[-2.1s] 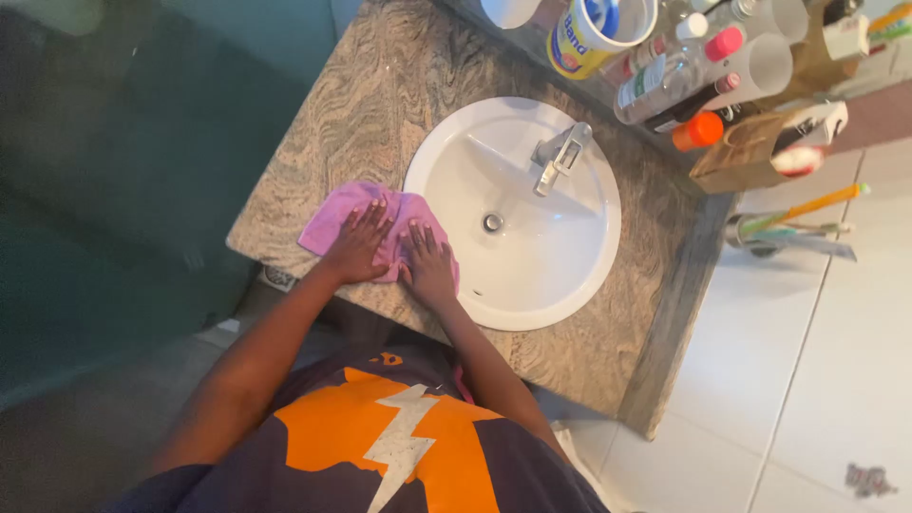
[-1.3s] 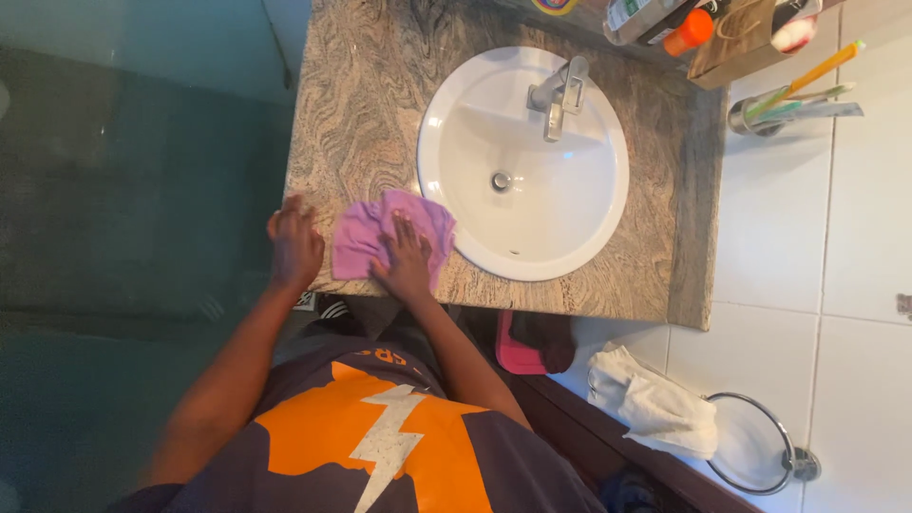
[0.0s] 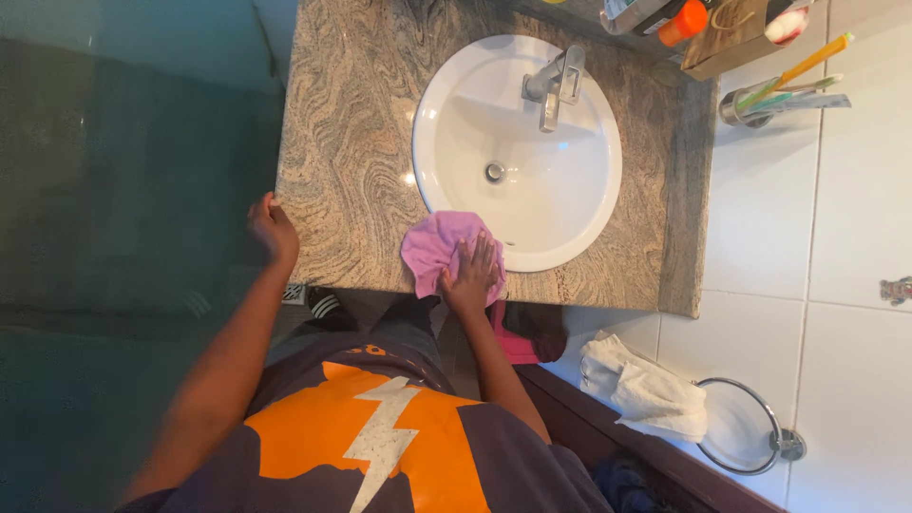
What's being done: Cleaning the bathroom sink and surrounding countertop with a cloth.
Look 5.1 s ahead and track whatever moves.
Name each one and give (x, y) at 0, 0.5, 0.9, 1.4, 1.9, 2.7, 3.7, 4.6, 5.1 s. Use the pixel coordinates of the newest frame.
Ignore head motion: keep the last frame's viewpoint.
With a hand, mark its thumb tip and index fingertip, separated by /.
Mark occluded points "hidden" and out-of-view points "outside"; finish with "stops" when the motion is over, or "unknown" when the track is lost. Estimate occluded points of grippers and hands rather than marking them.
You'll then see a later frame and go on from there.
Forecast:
purple cleaning cloth: (449, 254) (412, 204) (444, 232) (406, 185) (421, 200) (427, 209) (414, 191) (422, 211) (405, 175)
left hand: (275, 199)/(270, 190) (274, 194)/(268, 191) (285, 198)/(267, 176) (316, 198)/(298, 172) stops
right hand: (442, 270)/(460, 236) (400, 220)/(416, 180) (439, 251)/(456, 218) (404, 200)/(418, 161) (415, 213)/(431, 182) (426, 231)/(441, 194) (419, 213)/(427, 178) (428, 227)/(432, 189) (403, 198)/(421, 160)

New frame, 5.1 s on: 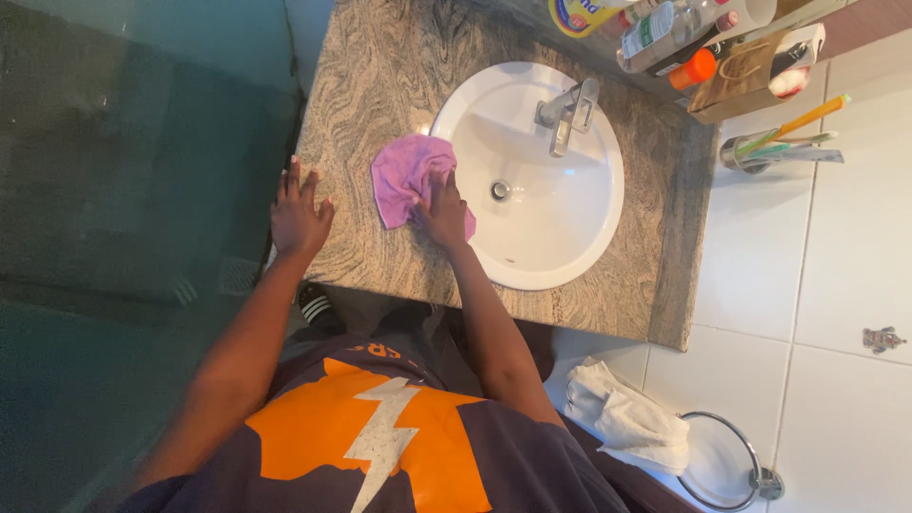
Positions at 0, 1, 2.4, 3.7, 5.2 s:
purple cleaning cloth: (419, 182) (442, 222) (444, 245) (488, 269) (521, 269)
left hand: (329, 202)/(313, 171) (325, 209)/(313, 180) (435, 282)/(454, 256) (458, 268)/(470, 243) (500, 285)/(503, 267)
right hand: (415, 205)/(435, 170) (496, 273)/(508, 252) (479, 277)/(491, 258) (463, 273)/(482, 248) (514, 262)/(551, 271)

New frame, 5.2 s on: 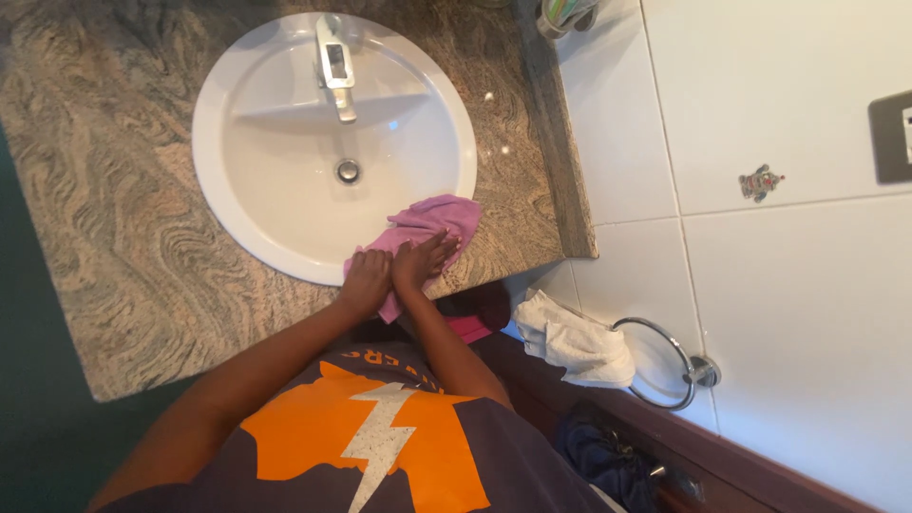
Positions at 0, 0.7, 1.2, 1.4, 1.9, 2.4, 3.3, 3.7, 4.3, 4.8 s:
purple cleaning cloth: (413, 248) (460, 148) (434, 81) (433, 68) (469, 103) (467, 213) (344, 267) (278, 256) (253, 265) (259, 278)
left hand: (391, 279)/(385, 260) (464, 198)/(453, 186) (473, 137)/(445, 125) (477, 128)/(442, 110) (485, 172)/(465, 146) (451, 271)/(441, 232) (328, 327)/(311, 278) (290, 315)/(248, 272) (268, 349)/(241, 315) (159, 319)/(142, 320)
right hand: (408, 241)/(451, 230) (452, 159)/(476, 120) (431, 98)/(427, 46) (433, 92)/(425, 36) (472, 125)/(493, 88) (452, 217)/(491, 198) (327, 266)/(355, 243) (261, 256)/(286, 218) (242, 302)/(249, 260) (245, 265)/(280, 226)

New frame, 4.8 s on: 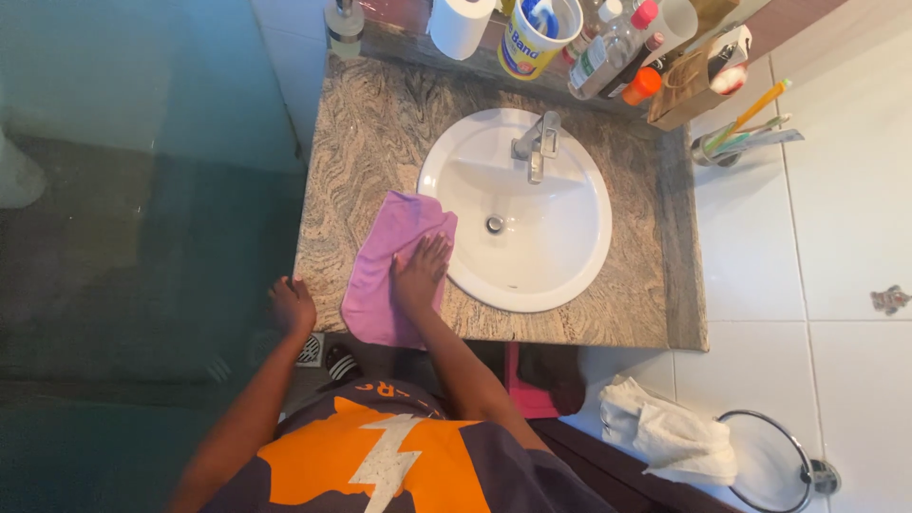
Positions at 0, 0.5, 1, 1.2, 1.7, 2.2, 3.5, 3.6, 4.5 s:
purple cleaning cloth: (399, 268) (406, 234) (423, 204) (427, 204) (420, 196) (438, 142) (369, 176) (367, 147) (346, 256)
left hand: (300, 279)/(284, 276) (294, 274)/(291, 287) (296, 278)/(292, 292) (298, 280)/(295, 298) (300, 284)/(296, 297) (302, 285)/(302, 301) (317, 282)/(307, 291) (316, 281)/(308, 292) (313, 284)/(290, 284)
right hand: (395, 253)/(431, 234) (409, 210)/(442, 192) (444, 166)/(457, 180) (447, 172)/(464, 192) (419, 186)/(431, 166) (435, 126)/(470, 114) (343, 165)/(370, 133) (338, 137)/(358, 103) (312, 276)/(312, 259)

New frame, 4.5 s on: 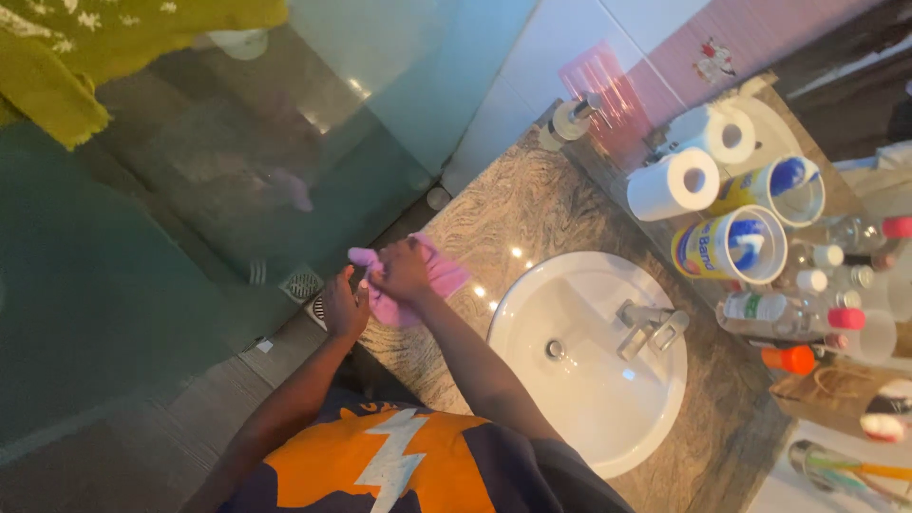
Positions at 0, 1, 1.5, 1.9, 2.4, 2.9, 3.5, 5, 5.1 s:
purple cleaning cloth: (408, 281) (435, 347) (376, 302) (369, 299) (364, 288) (355, 295) (397, 266) (455, 273) (458, 265)
left hand: (365, 282)/(350, 267) (300, 249)/(320, 244) (337, 288)/(325, 269) (368, 285)/(345, 252) (360, 265)/(344, 262) (359, 295)/(333, 268) (412, 269)/(398, 225) (469, 301)/(488, 269) (472, 294)/(492, 263)
right hand: (370, 275)/(382, 260) (409, 347)/(430, 311) (339, 300)/(364, 261) (420, 336)/(431, 318) (455, 387)/(460, 379) (511, 412)/(512, 412) (507, 408)/(509, 410) stops

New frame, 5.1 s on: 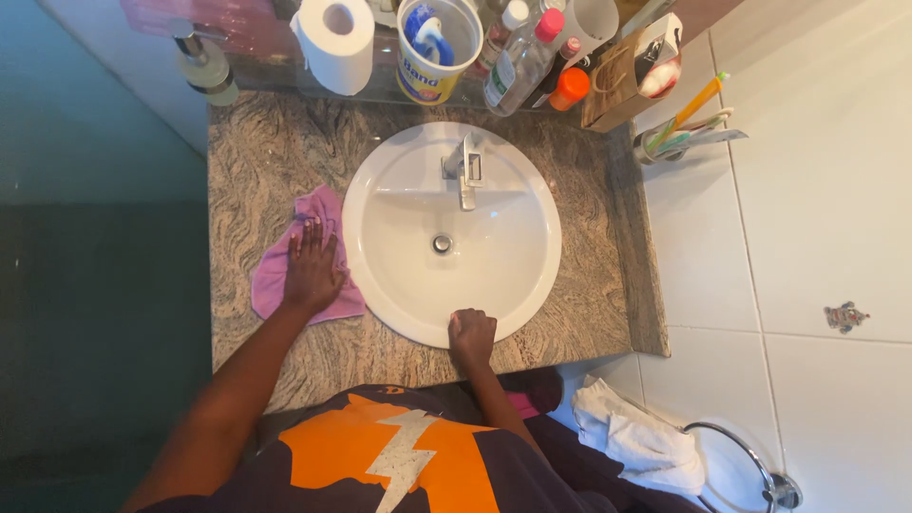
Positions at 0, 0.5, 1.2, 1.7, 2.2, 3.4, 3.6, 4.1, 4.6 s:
purple cleaning cloth: (306, 262) (307, 200) (270, 168) (293, 281) (341, 325) (467, 350) (445, 338) (450, 312) (489, 270)
left hand: (343, 269)/(330, 232) (337, 209)/(343, 179) (291, 174)/(285, 140) (321, 283)/(303, 247) (367, 325)/(347, 292) (314, 343)/(322, 337) (346, 339)/(354, 334) (401, 326)/(408, 322) (383, 338)/(389, 331)
right hand: (452, 317)/(455, 317) (453, 313)/(455, 313) (452, 313)/(454, 312) (451, 317)/(453, 318) (446, 317)/(455, 304) (463, 357)/(478, 324) (428, 348)/(434, 315) (445, 319)/(442, 312) (479, 291)/(491, 279)

